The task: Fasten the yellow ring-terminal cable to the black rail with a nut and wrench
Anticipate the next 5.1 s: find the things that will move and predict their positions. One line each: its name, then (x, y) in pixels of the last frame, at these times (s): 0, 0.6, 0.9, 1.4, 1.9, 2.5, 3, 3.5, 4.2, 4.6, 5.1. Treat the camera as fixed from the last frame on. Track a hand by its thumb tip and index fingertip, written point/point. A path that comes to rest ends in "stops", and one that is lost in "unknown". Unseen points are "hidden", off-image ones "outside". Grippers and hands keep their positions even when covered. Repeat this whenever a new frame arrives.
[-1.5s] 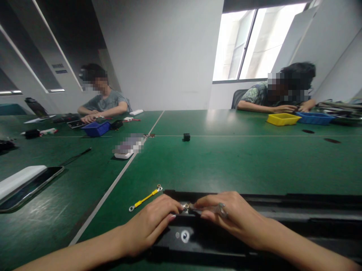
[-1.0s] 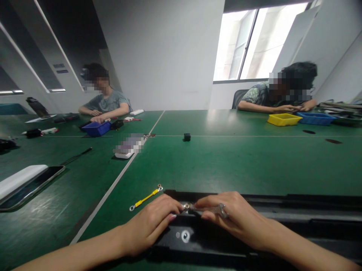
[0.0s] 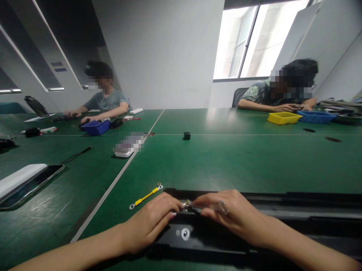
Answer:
right hand: (203, 211)/(194, 207) (202, 214)/(193, 208) (203, 217)/(193, 209) (202, 220)/(192, 210) (203, 222)/(192, 213) (205, 211)/(196, 210) (205, 210)/(195, 208) (205, 210)/(195, 208) (204, 211)/(194, 207) stops

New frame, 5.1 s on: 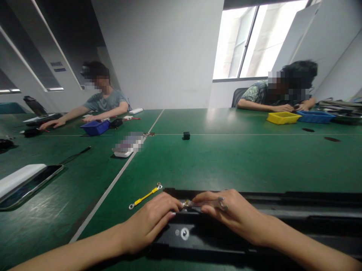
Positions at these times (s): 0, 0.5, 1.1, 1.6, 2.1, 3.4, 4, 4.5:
right hand: (202, 208)/(193, 206) (202, 211)/(193, 207) (202, 214)/(193, 208) (202, 216)/(193, 210) (202, 214)/(193, 209) (204, 209)/(196, 210) stops

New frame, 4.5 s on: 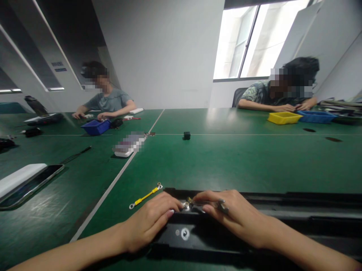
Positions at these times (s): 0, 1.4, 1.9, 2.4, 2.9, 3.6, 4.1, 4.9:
right hand: (204, 207)/(195, 204) (204, 209)/(195, 207) (203, 208)/(194, 206) (202, 208)/(194, 207) (203, 210)/(194, 208) (202, 215)/(194, 209) (203, 216)/(194, 211) (205, 215)/(196, 213)

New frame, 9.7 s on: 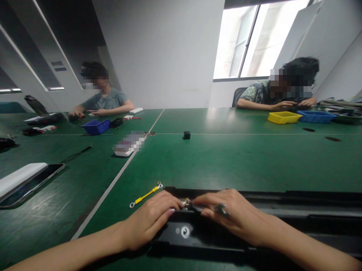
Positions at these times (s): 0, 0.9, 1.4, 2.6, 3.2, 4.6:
right hand: (203, 213)/(193, 206) (203, 215)/(192, 206) (202, 218)/(191, 208) (203, 222)/(196, 214) (205, 214)/(201, 213) (203, 212)/(194, 205)

